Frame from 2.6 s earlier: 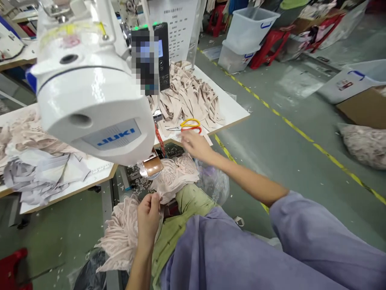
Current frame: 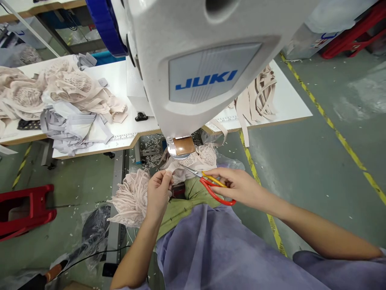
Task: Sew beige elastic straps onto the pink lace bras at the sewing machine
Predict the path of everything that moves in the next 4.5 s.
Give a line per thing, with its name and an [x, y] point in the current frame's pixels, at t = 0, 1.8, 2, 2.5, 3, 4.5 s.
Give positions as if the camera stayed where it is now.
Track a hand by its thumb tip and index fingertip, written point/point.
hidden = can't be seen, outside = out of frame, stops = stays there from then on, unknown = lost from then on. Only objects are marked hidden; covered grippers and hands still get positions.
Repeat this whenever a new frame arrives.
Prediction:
red and yellow scissors: [210, 183] [227, 110] stops
pink lace bra: [175, 171] [183, 151] [182, 151] [186, 149] stops
left hand: [171, 171]/[172, 182] [192, 169]/[189, 144] [189, 164]/[184, 139] [190, 163]/[183, 137] [188, 164]/[166, 142] [200, 168]/[180, 144]

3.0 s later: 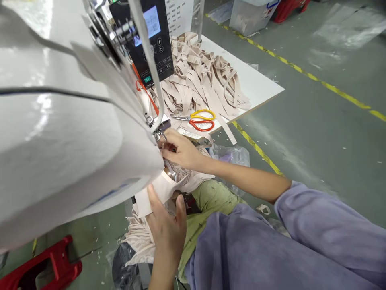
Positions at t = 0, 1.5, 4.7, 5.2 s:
pink lace bra: [169, 184] [168, 187] outside [164, 257]
left hand: [176, 197]/[147, 184] [189, 200]/[158, 186] unknown
right hand: [159, 152]/[160, 151] [174, 183]/[174, 172] [171, 223]/[170, 209] [188, 276]/[179, 252]

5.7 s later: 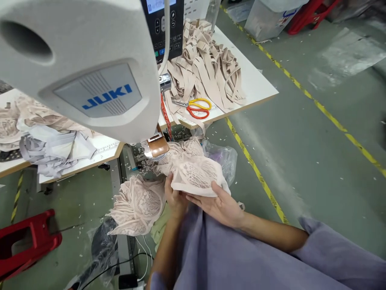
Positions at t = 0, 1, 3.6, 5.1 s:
pink lace bra: [196, 175] [178, 162] [196, 153] [196, 153]
pink lace bra: hidden [134, 202] [197, 184] [169, 166]
right hand: [211, 179]/[191, 179] [174, 162]/[174, 150] [201, 158]/[205, 169] [206, 110]/[200, 107]

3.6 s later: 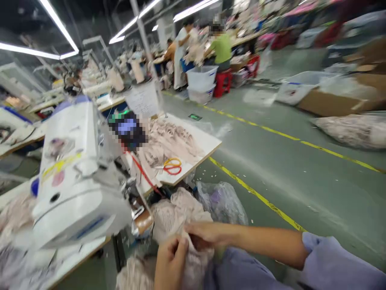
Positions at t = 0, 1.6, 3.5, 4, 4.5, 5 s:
pink lace bra: [192, 254] [162, 238] [166, 255] [165, 257] [165, 255] [159, 242]
beige elastic strap: hidden [170, 189] hidden hidden hidden [145, 208]
left hand: [188, 237]/[189, 255] [147, 229]/[147, 215] [143, 234]/[148, 224] [142, 233]/[145, 223] [142, 232]/[146, 223] [140, 237]/[145, 229]
right hand: [180, 226]/[190, 234] [168, 189]/[167, 182] unknown

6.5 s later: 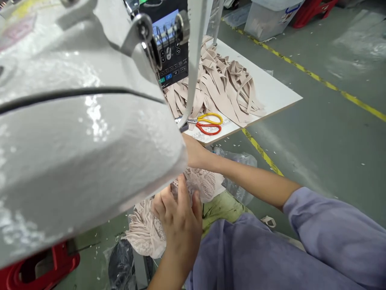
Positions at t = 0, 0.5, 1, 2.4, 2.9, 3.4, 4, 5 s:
pink lace bra: [193, 185] [197, 183] [184, 192] [192, 216] [229, 233] [194, 211] [204, 234] [210, 257]
beige elastic strap: hidden hidden hidden [182, 161] [206, 168] [226, 173] [196, 215] [193, 236]
left hand: [193, 193]/[182, 176] [191, 191]/[182, 172] [161, 194]/[150, 182] [179, 212]/[180, 223] [201, 254]/[204, 252] [149, 214]/[149, 207] [195, 224]/[195, 225] [190, 245]/[195, 246]
right hand: [169, 153]/[168, 151] [170, 151]/[167, 149] [165, 151]/[165, 150] [186, 155]/[186, 157] unknown

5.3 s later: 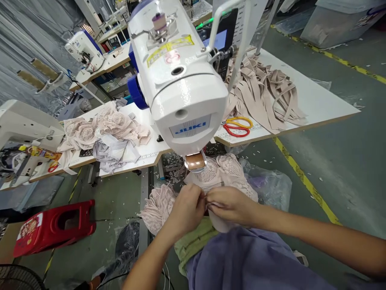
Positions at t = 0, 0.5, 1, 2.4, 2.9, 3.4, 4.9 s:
pink lace bra: [220, 216] [212, 205] [214, 207] [221, 195] [205, 178] [196, 178] [214, 168]
beige elastic strap: [206, 197] [210, 192] [207, 191] [214, 178] [202, 155] [200, 155] hidden
left hand: [202, 199]/[204, 201] [205, 190]/[207, 189] [201, 189]/[206, 189] [205, 178]/[206, 185] [186, 171]/[198, 161] [182, 167]/[196, 161] [190, 167]/[192, 156]
right hand: [210, 203]/[211, 210] [215, 200]/[216, 206] [211, 194]/[206, 197] [214, 176]/[211, 180] [205, 156]/[212, 162] [206, 159]/[200, 157] [205, 148]/[194, 142]

